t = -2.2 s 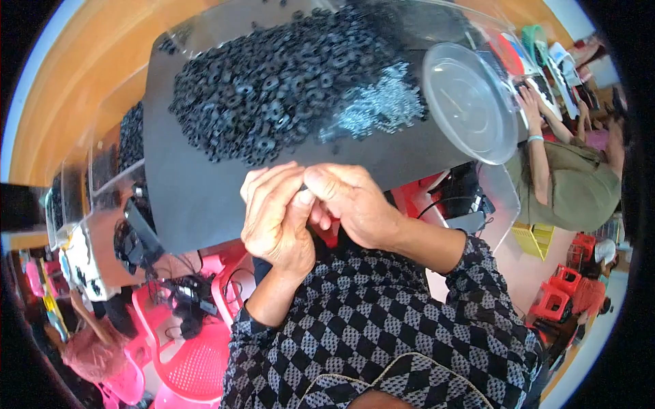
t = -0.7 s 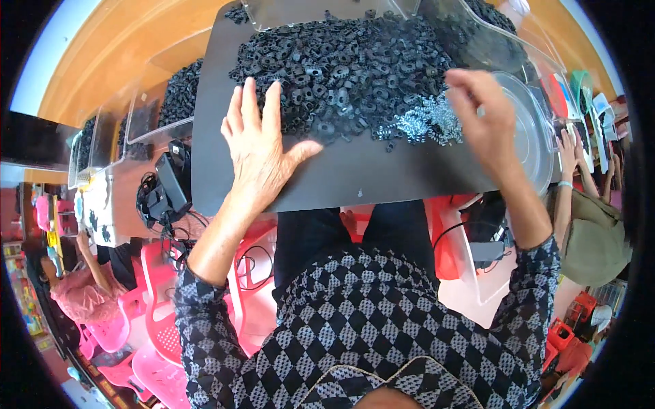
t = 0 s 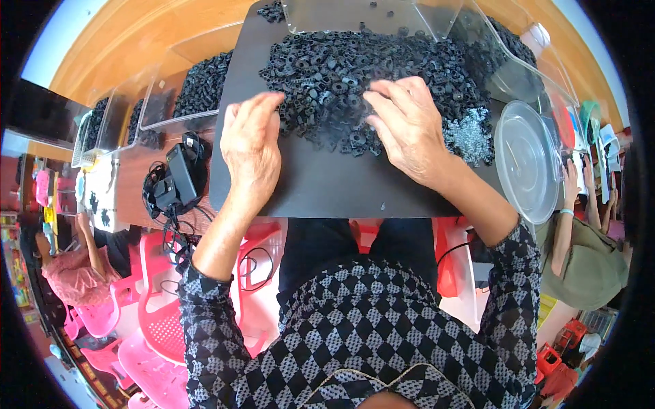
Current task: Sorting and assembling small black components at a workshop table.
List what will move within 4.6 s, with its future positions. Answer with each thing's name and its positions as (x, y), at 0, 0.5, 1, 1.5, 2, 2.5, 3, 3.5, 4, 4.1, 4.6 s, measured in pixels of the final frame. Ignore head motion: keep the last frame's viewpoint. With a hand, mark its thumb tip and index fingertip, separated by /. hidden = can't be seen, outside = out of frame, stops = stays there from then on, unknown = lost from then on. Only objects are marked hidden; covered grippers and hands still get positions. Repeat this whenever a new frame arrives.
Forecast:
clear round plastic lid: (526, 162) (526, 162) (526, 162) (526, 162) (526, 162) (526, 162) (526, 162) (526, 162) (521, 166) (516, 180) (473, 187)
wooden toothpick: (513, 155) hidden hidden hidden hidden hidden hidden hidden (513, 159) (507, 173) hidden
bunch of small black plastic inserts: (343, 133) (343, 133) (343, 133) (332, 133) (329, 139) (332, 143) (318, 145) stops
left hand: (275, 118)/(280, 97) (256, 110)/(263, 88) (268, 76)/(273, 64) (277, 99)/(285, 92) (292, 112)/(299, 104) (299, 116)/(307, 109) (265, 133)/(268, 112) (296, 230)/(305, 211) (385, 224)/(389, 211) (426, 220)/(438, 208) (444, 222)/(446, 212)
right hand: (373, 121)/(371, 96) (394, 151)/(386, 139) (386, 168)/(382, 152) (378, 167)/(374, 153) (366, 164)/(364, 148) (378, 154)/(373, 140) (381, 169)/(376, 155) (527, 195)/(495, 205) (516, 216)/(500, 224) (510, 235)/(494, 241) (484, 249)/(466, 259)

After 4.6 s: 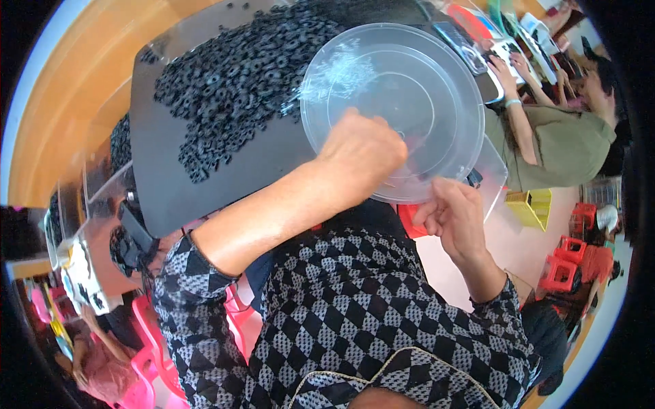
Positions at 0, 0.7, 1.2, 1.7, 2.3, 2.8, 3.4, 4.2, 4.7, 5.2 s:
clear round plastic lid: (392, 112) (284, 141) (203, 202) (193, 263) (206, 284) (224, 244) (236, 217) stops
bunch of small black plastic inserts: (210, 149) (210, 149) (210, 149) (210, 149) (210, 149) (210, 149) (210, 149) (210, 149) (210, 149) (198, 158)
left hand: (382, 165)/(378, 154) (338, 228)/(335, 222) (294, 292)/(284, 272) (142, 323)/(146, 313) (214, 324)/(216, 322) (219, 282)/(216, 293) (223, 248)/(225, 255) (219, 252)/(223, 249) stops
right hand: (442, 177)/(426, 196) (404, 186)/(394, 201) (328, 216)/(330, 238) (269, 259)/(286, 270) (257, 264)/(288, 265) (223, 114)/(225, 111) (218, 103)/(222, 99) (213, 68)/(219, 57) (158, 134)/(160, 121) (186, 191)/(177, 149)

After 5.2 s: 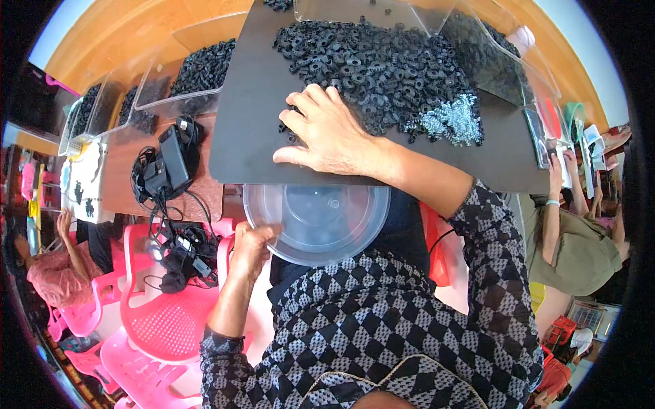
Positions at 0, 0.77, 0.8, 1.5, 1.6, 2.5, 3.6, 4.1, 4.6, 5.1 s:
bunch of small black plastic inserts: (312, 138) (328, 199) (327, 199) (326, 206) (331, 207) (333, 207) stops
right hand: (284, 160)/(291, 120) (345, 145)/(338, 127) (353, 141)/(345, 123) (369, 196)/(360, 172) (398, 176)/(395, 155) (382, 132)/(376, 113) (397, 129)/(381, 118) (394, 122)/(379, 107) (391, 121)/(375, 110) (352, 153)/(335, 148)

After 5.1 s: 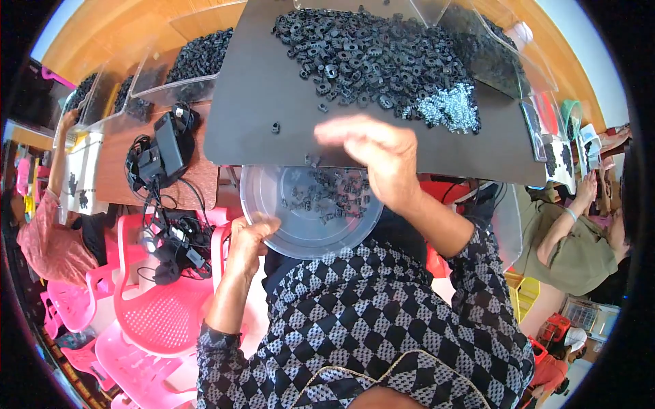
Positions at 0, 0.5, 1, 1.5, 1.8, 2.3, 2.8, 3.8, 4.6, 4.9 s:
clear round plastic lid: (311, 195) (309, 194) (309, 195) (305, 194) (302, 204) (257, 215) (212, 227) (534, 146) (526, 133) (541, 142)
wooden toothpick: hidden hidden hidden hidden hidden hidden hidden hidden (390, 150) (413, 118)
bunch of small black plastic inserts: (333, 193) (327, 193) (326, 193) (323, 193) (319, 207) (276, 216) (234, 231) (535, 164) (526, 149) (542, 158)
left hand: (275, 223)/(276, 221) (273, 224)/(274, 222) (270, 225)/(273, 222) (266, 224)/(271, 221) (266, 226)/(270, 222) (231, 257)/(234, 257) (163, 279)/(167, 260) (412, 159)/(409, 164) (387, 165)/(388, 165) (403, 136)/(401, 148)
right hand: (350, 137)/(333, 131) (340, 96)/(326, 89) (337, 97)/(319, 89) (291, 100)/(275, 103) (297, 192)/(284, 193) (342, 180)/(338, 180) (319, 208)/(305, 211) (542, 196)/(537, 192) (545, 181)/(534, 181) (545, 197)/(541, 192)

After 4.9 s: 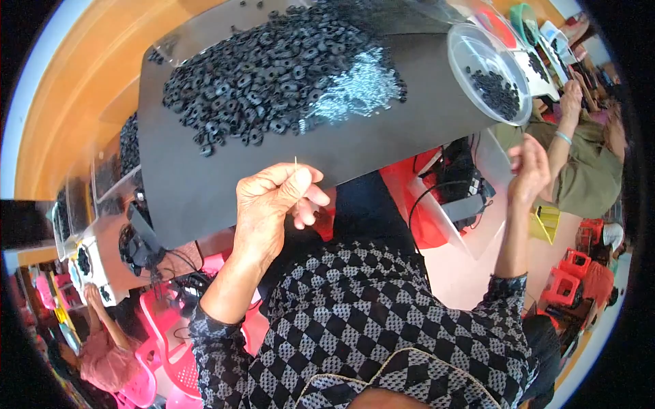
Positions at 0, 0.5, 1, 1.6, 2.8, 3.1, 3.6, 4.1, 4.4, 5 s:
wooden toothpick: (296, 164) (396, 169) (427, 59) (422, 43) stops
left hand: (309, 172)/(319, 179) (396, 181)/(395, 179) (313, 178)/(305, 160) (292, 191)/(286, 175) (343, 215)/(343, 201) (345, 215)/(343, 201) (349, 215)/(347, 200) (357, 227)/(356, 215) (361, 227)/(363, 215) (286, 177)/(281, 158)
right hand: (526, 137)/(519, 132) (400, 169)/(398, 170) (435, 44)/(440, 49) (422, 79)/(422, 70) (424, 91)/(411, 70) (420, 82)/(412, 69) (419, 69)/(417, 58) (421, 66)/(419, 64) (418, 66)/(416, 56) (397, 88)/(392, 79)

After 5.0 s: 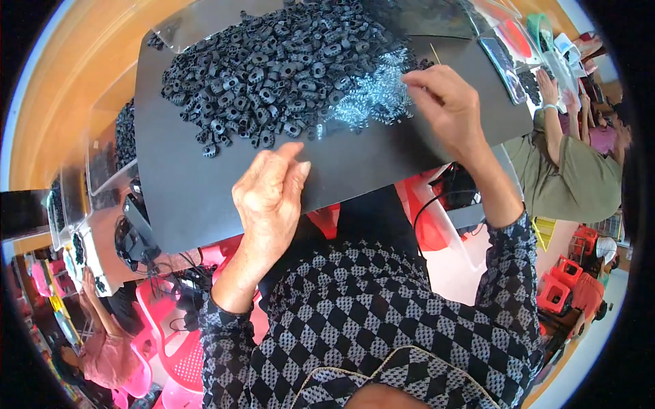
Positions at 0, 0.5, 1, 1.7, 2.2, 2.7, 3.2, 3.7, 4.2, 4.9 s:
black plastic cord lock housing: hidden hidden hidden (316, 134) (316, 155) (328, 150) (335, 144) (339, 143) stops
small metal spring: hidden hidden hidden hidden hidden hidden (402, 107) (350, 135) stops
left hand: (301, 167)/(298, 148) (291, 152)/(288, 130) (297, 132)/(298, 116) (314, 140)/(314, 128) (315, 158)/(315, 147) (327, 153)/(325, 140) (339, 149)/(335, 133) (341, 149)/(337, 135) (343, 144)/(339, 131) (337, 148)/(339, 138)
right hand: (415, 88)/(411, 79) (352, 118)/(345, 106) (369, 106)/(368, 95) (331, 145)/(331, 127) (431, 103)/(434, 96) (424, 97)/(431, 93) (412, 113)/(413, 98) (362, 138)/(358, 124) (366, 134)/(361, 121) (365, 131)/(358, 119)

